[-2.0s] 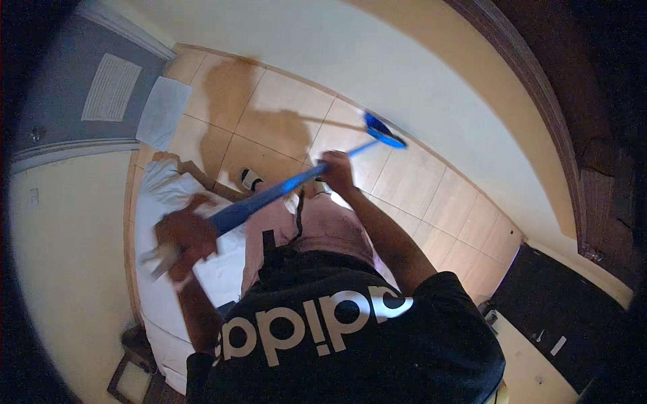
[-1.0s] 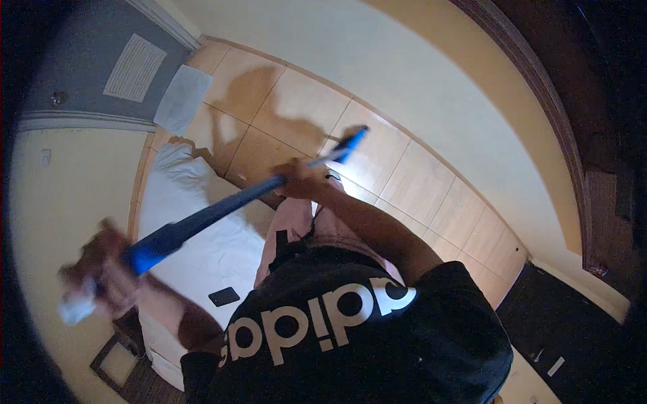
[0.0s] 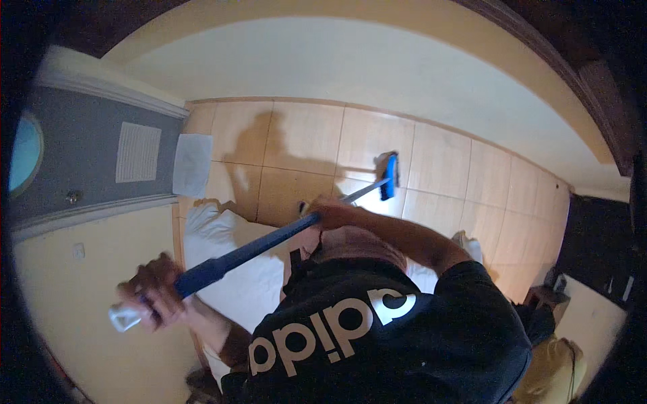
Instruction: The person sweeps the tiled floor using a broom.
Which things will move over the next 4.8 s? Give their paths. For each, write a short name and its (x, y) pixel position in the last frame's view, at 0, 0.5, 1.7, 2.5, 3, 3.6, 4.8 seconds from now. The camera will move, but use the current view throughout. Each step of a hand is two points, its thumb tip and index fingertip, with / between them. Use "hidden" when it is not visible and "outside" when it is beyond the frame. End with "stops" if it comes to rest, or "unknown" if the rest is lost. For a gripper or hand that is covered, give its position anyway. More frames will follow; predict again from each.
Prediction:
blue long-handled broom: (288, 230) (168, 251) (212, 193) (282, 170) (192, 196) (191, 228) (133, 228)
left hand: (140, 318)/(143, 315) (95, 378)/(88, 373) (77, 280)/(73, 267) (144, 253)/(138, 239) (79, 355)/(69, 337) (101, 305)/(93, 295) (73, 339)/(80, 341)
right hand: (308, 228)/(309, 225) (200, 243)/(201, 238) (236, 195)/(236, 190) (304, 172)/(307, 167) (216, 202)/(215, 195) (247, 217)/(247, 212) (164, 220)/(164, 215)

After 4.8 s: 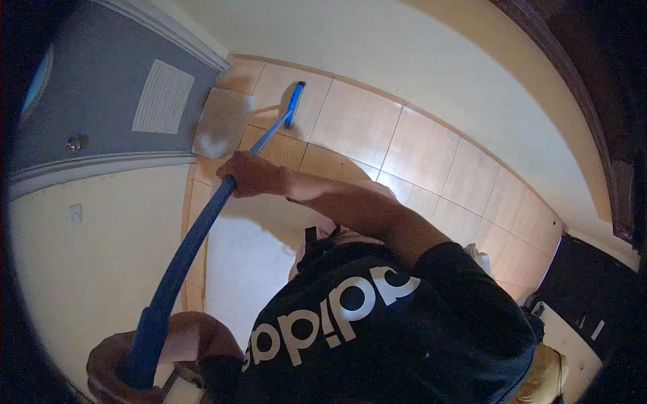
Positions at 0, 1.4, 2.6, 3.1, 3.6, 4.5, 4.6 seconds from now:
blue long-handled broom: (217, 202) (252, 120) (481, 193) (448, 232) (476, 218) stops
left hand: outside (88, 173)/(95, 183) (480, 227)/(474, 227) outside (450, 302)/(427, 296) (476, 316)/(459, 297) (479, 318)/(459, 302)
right hand: (236, 189)/(236, 183) (290, 137)/(289, 131) (468, 185)/(470, 183) (404, 217)/(404, 210) (448, 214)/(450, 209) (443, 215)/(443, 211) (442, 214)/(441, 209)

